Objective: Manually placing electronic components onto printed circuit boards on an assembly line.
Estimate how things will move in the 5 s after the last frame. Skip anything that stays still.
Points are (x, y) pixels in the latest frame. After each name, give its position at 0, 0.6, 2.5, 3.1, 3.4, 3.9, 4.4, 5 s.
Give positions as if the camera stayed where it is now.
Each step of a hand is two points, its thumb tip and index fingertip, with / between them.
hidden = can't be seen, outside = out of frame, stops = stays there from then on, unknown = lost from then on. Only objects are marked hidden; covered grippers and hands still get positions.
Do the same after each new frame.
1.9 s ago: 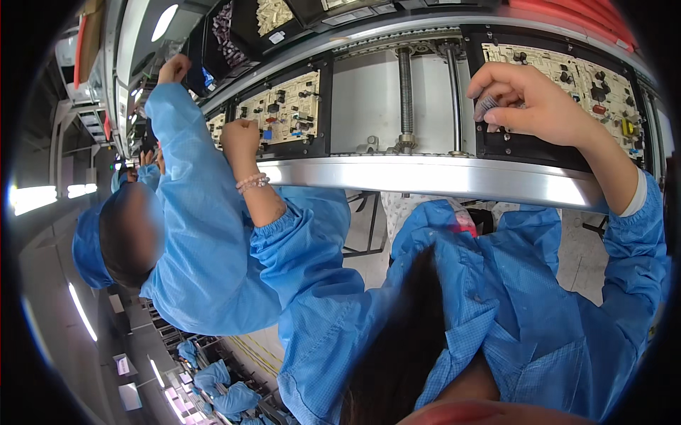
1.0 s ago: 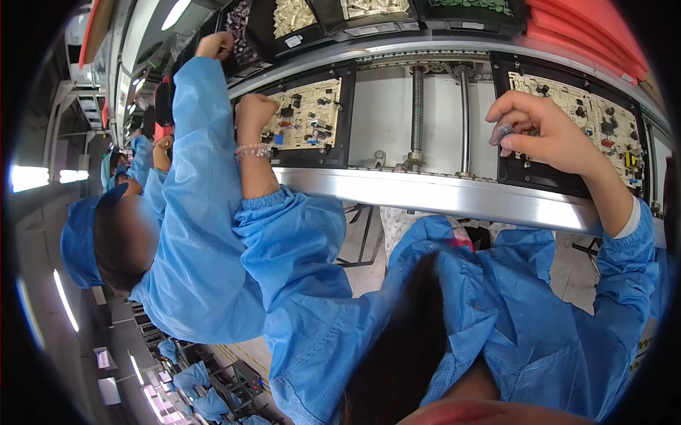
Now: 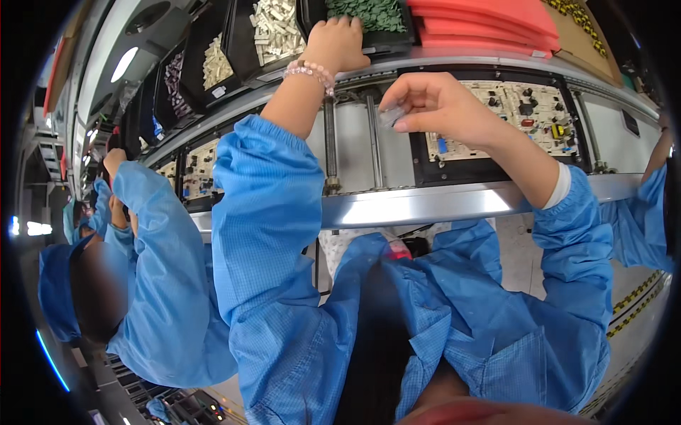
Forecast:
small finned metal heat sink: (390, 116) (361, 134) hidden hidden (284, 134) stops
left hand: (362, 47)/(359, 20) (341, 81)/(339, 61) (232, 74)/(230, 71) (241, 72)/(238, 69) (238, 71)/(235, 69) (234, 80)/(232, 77) stops
right hand: (398, 131)/(384, 110) (351, 153)/(334, 132) (277, 112)/(270, 115) (288, 109)/(285, 107) (284, 115)/(277, 114) (292, 117)/(290, 114) (292, 122)/(287, 122) (293, 121)/(283, 124)

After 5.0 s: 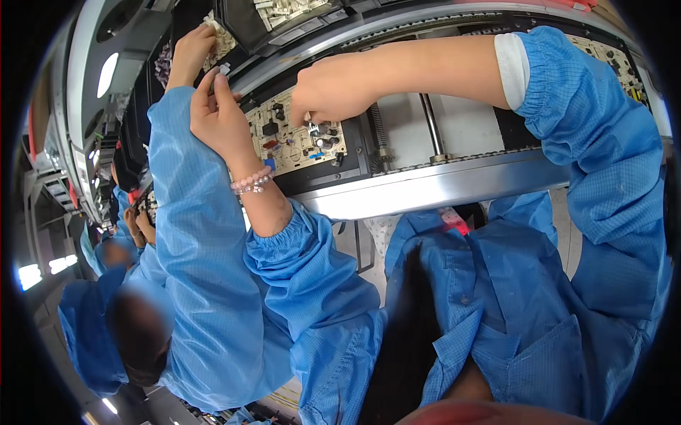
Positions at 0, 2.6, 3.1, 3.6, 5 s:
left hand: (220, 77)/(219, 71) (369, 167)/(370, 159) (368, 149)/(367, 141) (361, 115)/(351, 111) outside

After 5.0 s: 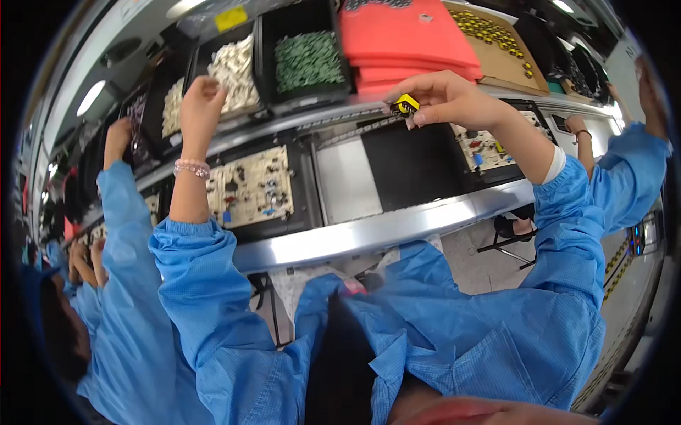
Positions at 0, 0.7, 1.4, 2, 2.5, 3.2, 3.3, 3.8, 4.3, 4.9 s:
yellow and black transformer: (405, 104) (295, 180) (296, 189) (302, 184) stops
small finned metal heat sink: hidden hidden hidden hidden hidden (338, 106) (342, 104) (349, 107) (277, 153) (254, 158)
white plastic connector: (222, 86) (201, 153) (203, 153) (204, 153) (193, 148) (186, 193) (186, 193) hidden hidden hidden
left hand: (225, 89)/(217, 84) (205, 150)/(201, 148) (201, 155)/(199, 146) (200, 154)/(199, 145) (188, 150)/(190, 148) (183, 193)/(179, 194) (184, 191)/(180, 192) (189, 191)/(186, 190) (187, 148)/(192, 142) (237, 80)/(239, 71)
right hand: (412, 120)/(386, 96) (269, 206)/(255, 197) (265, 209)/(258, 204) (267, 150)/(261, 141) (413, 20)/(417, 15) (344, 109)/(338, 94) (348, 109)/(341, 94) (351, 113)/(343, 101) (284, 161)/(267, 148) (259, 161)/(249, 157)

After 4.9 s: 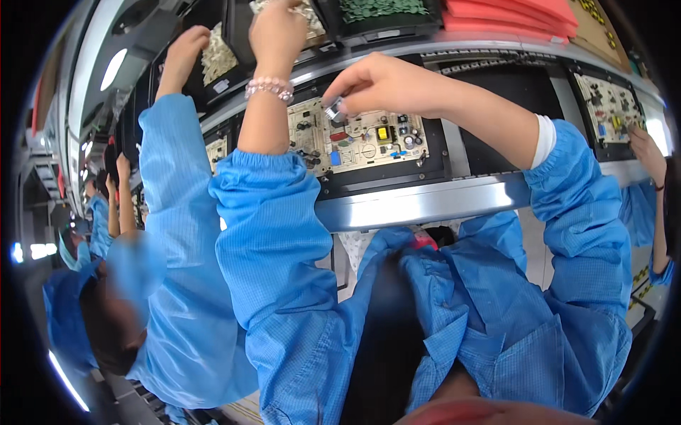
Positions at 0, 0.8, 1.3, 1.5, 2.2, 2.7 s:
small finned metal heat sink: (335, 109) (350, 106) (305, 129) (307, 133) (320, 152) (320, 152)
left hand: (297, 14)/(297, 4) (384, 30)/(393, 13) (277, 43)/(280, 25) (262, 56)/(263, 46) (243, 61)/(253, 48) (242, 59)/(254, 47)
right hand: (345, 113)/(328, 108) (360, 109)/(344, 101) (313, 131)/(303, 123) (301, 140)/(293, 136) (299, 125)/(297, 124) (301, 123)/(299, 123)

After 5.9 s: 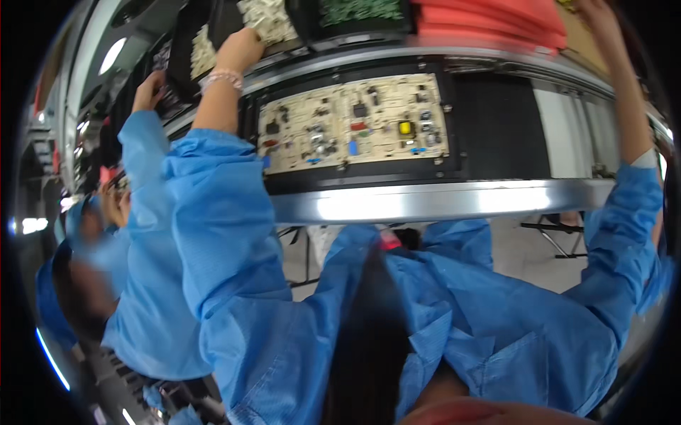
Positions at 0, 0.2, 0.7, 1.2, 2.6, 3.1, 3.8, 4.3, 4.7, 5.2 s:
yellow and black transformer: hidden (502, 52) (389, 144) (327, 155) (327, 136) stops
small finned metal heat sink: hidden hidden hidden hidden hidden hidden hidden hidden (312, 27) (282, 84)
white plastic connector: hidden hidden hidden hidden (240, 87) (215, 116) (201, 133) hidden hidden hidden
left hand: (257, 46)/(252, 44) (253, 47)/(247, 44) (243, 46)/(243, 39) (237, 84)/(236, 79) (237, 88)/(241, 85) (208, 115)/(215, 116) (199, 136)/(201, 138) (188, 152)/(186, 151) (195, 150)/(193, 149) (193, 135)/(196, 129)

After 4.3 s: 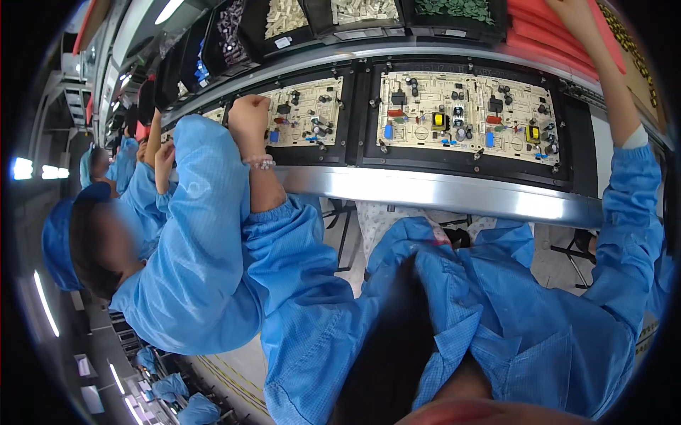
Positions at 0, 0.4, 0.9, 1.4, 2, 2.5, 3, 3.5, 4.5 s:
small finned metal heat sink: hidden (516, 15) (451, 47) (454, 73) (429, 64) (325, 103) stops
small green disc component: hidden hidden hidden hidden (348, 48) (289, 56) (294, 56) hidden hidden
left hand: (265, 99)/(261, 99) (273, 100)/(269, 99) (281, 80)/(284, 76) (454, 9)/(446, 4) (334, 51)/(344, 40) (285, 59)/(286, 55) (290, 59)/(291, 54) unknown
right hand: outside (511, 18)/(510, 5) (453, 56)/(441, 34) (455, 85)/(444, 71) (434, 74)/(422, 60) (331, 82)/(322, 88) (333, 85)/(327, 93) (333, 85)/(327, 92) (343, 88)/(333, 93)

